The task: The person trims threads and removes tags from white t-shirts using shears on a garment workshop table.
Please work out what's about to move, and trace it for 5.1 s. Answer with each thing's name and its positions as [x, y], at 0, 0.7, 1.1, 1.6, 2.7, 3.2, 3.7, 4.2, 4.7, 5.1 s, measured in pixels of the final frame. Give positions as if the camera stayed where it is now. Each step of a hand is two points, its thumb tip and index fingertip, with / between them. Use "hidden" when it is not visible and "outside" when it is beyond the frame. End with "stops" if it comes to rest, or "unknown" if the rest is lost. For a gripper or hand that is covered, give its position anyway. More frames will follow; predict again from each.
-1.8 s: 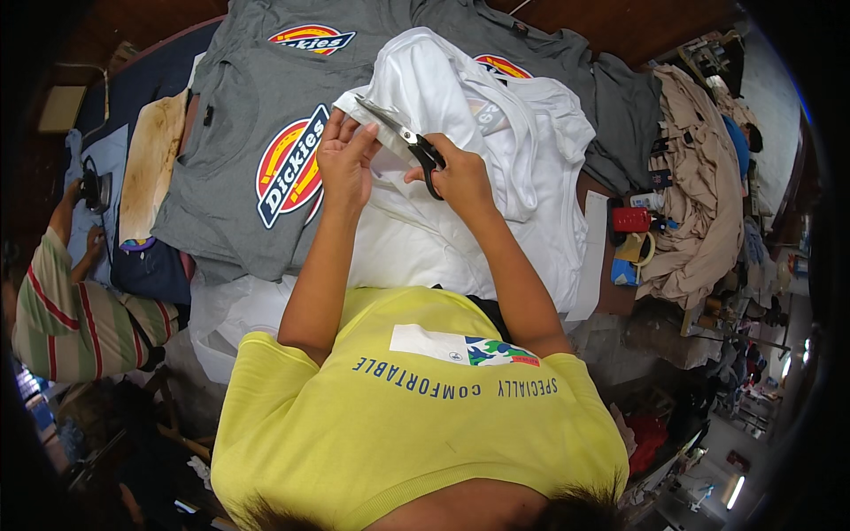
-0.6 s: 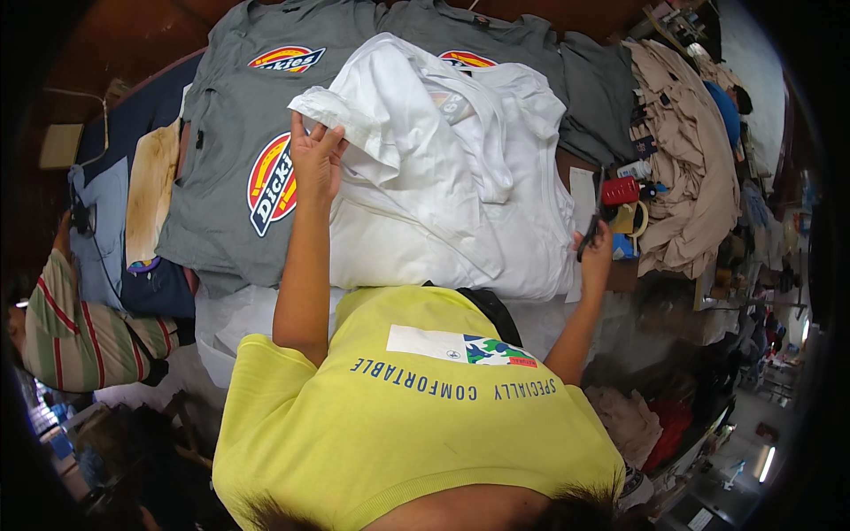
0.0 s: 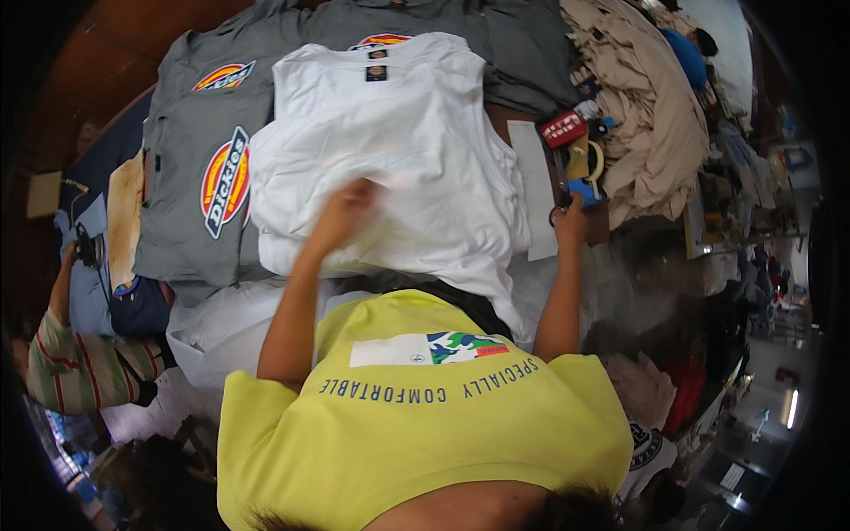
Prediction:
black-handled shears: [559, 202] [571, 230] stops
white sleeveless t-shirt: [385, 173] [388, 172] [369, 196] [347, 172] [439, 276] [432, 155] [510, 76] [535, 66] stops
white sleeveless t-shirt: hidden hidden hidden hidden [404, 177] [404, 177] [404, 177] [404, 177] [389, 168] [383, 200]
left hand: [366, 210]/[365, 191] [257, 196]/[246, 202] [179, 180]/[182, 169] [144, 140]/[134, 95] [463, 90]/[457, 56] [423, 13]/outside outside [442, 56]/[448, 40] [273, 199]/[261, 197] [242, 234]/[246, 239]
right hand: [559, 210]/[573, 197] [502, 194]/[511, 190] [484, 202]/[491, 201] [555, 117]/[561, 105] [473, 78]/[457, 59] [509, 254]/[524, 208] [639, 25]/[647, 26] [585, 87]/[589, 78] [498, 201]/[506, 191] [531, 206]/[539, 200]

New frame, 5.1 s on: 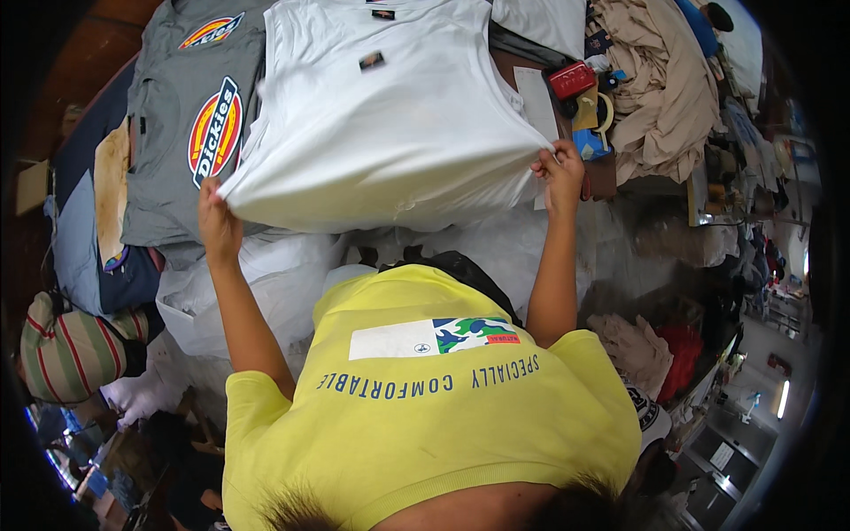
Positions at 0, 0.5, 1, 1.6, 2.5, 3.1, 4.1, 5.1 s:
white sleeveless t-shirt: [382, 139] [380, 207] [379, 111] [376, 79] [385, 94] [371, 85] [374, 88] [380, 82]
left hand: [230, 184]/[234, 190] [153, 229]/[152, 229] outside [255, 140]/[249, 124] [376, 168]/[366, 136] [253, 179]/[230, 158] [243, 175]/[241, 176] unknown
right hand: [538, 152]/[546, 147] [626, 203]/[637, 194] outside [501, 163]/[504, 149] [401, 177]/[408, 139] [513, 174]/[510, 152] [533, 138]/[531, 133] [444, 161]/[454, 127]

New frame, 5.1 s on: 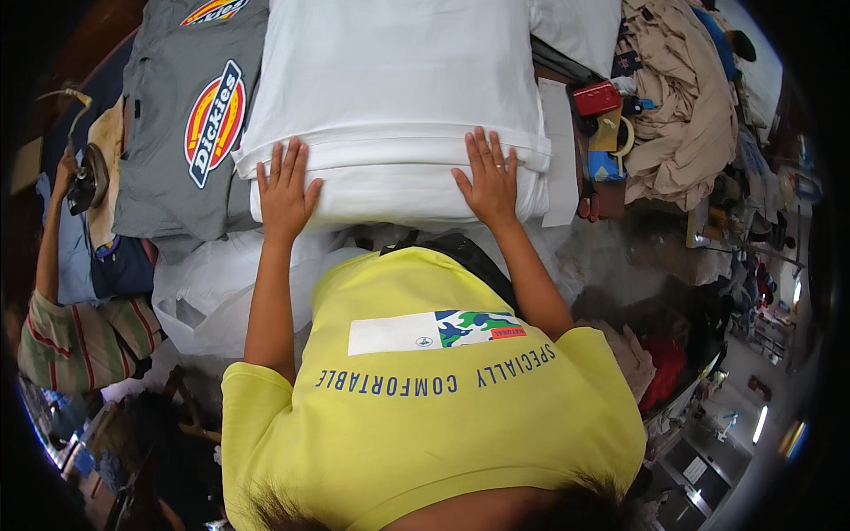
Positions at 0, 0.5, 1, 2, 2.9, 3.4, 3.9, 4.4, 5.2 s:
black-handled shears: [588, 200] [588, 200] [588, 200] [588, 200] [588, 200] [589, 196] [531, 214] [469, 205] [466, 197]
white sleeveless t-shirt: [398, 80] [413, 82] [413, 82] [382, 79] [402, 50] [409, 48] [410, 51] [403, 57] [398, 56]
right hand: [458, 170]/[473, 136] [535, 183]/[569, 163] [415, 260]/[435, 180] [463, 143]/[469, 131] [496, 90]/[500, 81] [585, 208]/[595, 191] [518, 220]/[529, 198] [455, 244]/[475, 199] [452, 237]/[472, 193]

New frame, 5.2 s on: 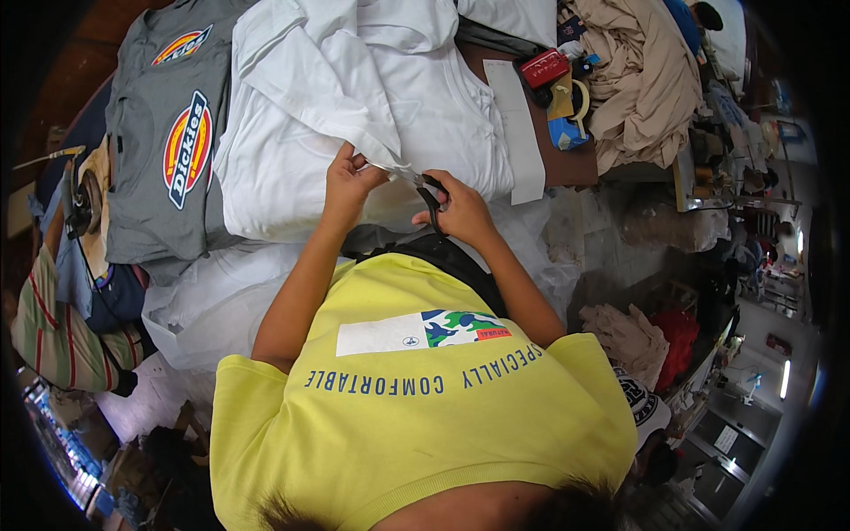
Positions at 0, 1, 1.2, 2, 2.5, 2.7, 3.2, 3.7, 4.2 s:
black-handled shears: [418, 179] [421, 175] [417, 177] [419, 181] [409, 172] [411, 174] [408, 168] [405, 165] [368, 123]
left hand: [387, 169]/[375, 136] [384, 163]/[364, 125] [387, 170]/[366, 128] [384, 163]/[356, 124] [384, 165]/[358, 125] [375, 156]/[347, 122] [370, 151]/[344, 119] [370, 154]/[345, 121] [355, 140]/[368, 137]
right hand: [414, 223]/[428, 178] [416, 217]/[431, 175] [413, 218]/[429, 173] [417, 217]/[432, 183] [411, 214]/[427, 177] [412, 215]/[429, 180] [408, 207]/[425, 171] [407, 198]/[422, 169] [373, 158]/[392, 120]

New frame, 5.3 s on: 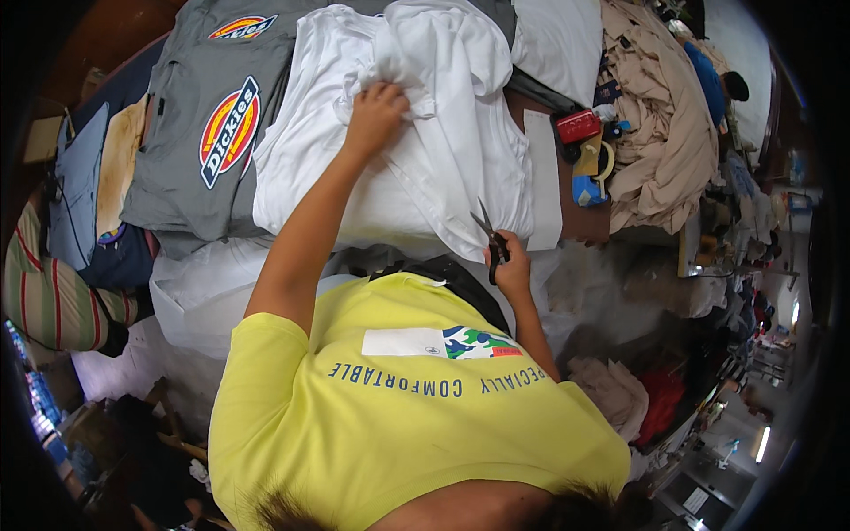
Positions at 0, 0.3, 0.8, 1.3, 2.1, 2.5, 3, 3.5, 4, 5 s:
black-handled shears: [491, 235] [510, 239] [523, 245] [495, 215] [381, 156] [387, 156] [384, 157] [370, 145] [364, 139] [361, 135]
white sleeveless t-shirt: [432, 113] [416, 110] [421, 111] [419, 106] [411, 90] [411, 86] [409, 87] [410, 86] [408, 83] [409, 78]
left hand: [404, 115]/[402, 93] [305, 106]/[306, 104] [344, 132]/[341, 138] [339, 137]/[340, 134] [352, 155]/[350, 145] [348, 148]/[341, 128] [348, 145]/[335, 123] [346, 143]/[329, 118] [338, 141]/[321, 115] [332, 133]/[323, 116]
right hand: [486, 250]/[498, 234] [495, 252]/[508, 235] [504, 254]/[513, 232] [488, 240]/[497, 209] [392, 192]/[404, 160] [396, 196]/[411, 165] [389, 196]/[408, 168] [378, 188]/[399, 153] [372, 185]/[392, 144] [367, 178]/[386, 141]

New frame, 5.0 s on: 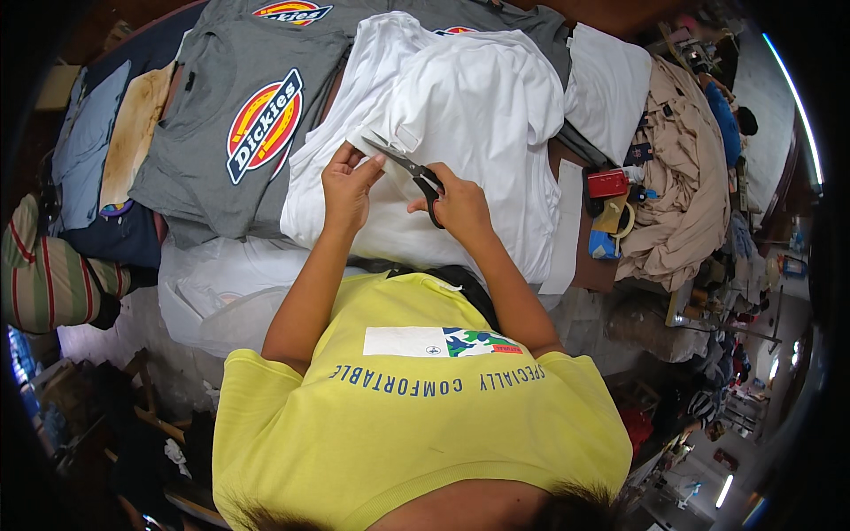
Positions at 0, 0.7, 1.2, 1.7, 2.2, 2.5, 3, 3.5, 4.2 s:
black-handled shears: [413, 169] [407, 163] [410, 160] [416, 168] [417, 162] [521, 202] [582, 264] [597, 288] [597, 288]
white sleeveless t-shirt: [469, 115] [469, 116] [470, 116] [471, 115] [473, 115] [471, 132] [503, 159] [495, 165] [502, 227]
left hand: [380, 157]/[372, 135] [389, 163]/[380, 139] [396, 166]/[387, 140] [395, 168]/[387, 140] [401, 171]/[394, 142] [400, 165]/[383, 131] [481, 234]/[501, 216] [444, 195]/[449, 185] [557, 326]/[601, 302]
right hand: [408, 208]/[431, 173] [401, 205]/[425, 164] [404, 205]/[430, 161] [408, 202]/[433, 171] [406, 200]/[430, 164] [496, 206]/[514, 191] [577, 262]/[586, 253] [542, 213]/[547, 197] [524, 267]/[513, 238]

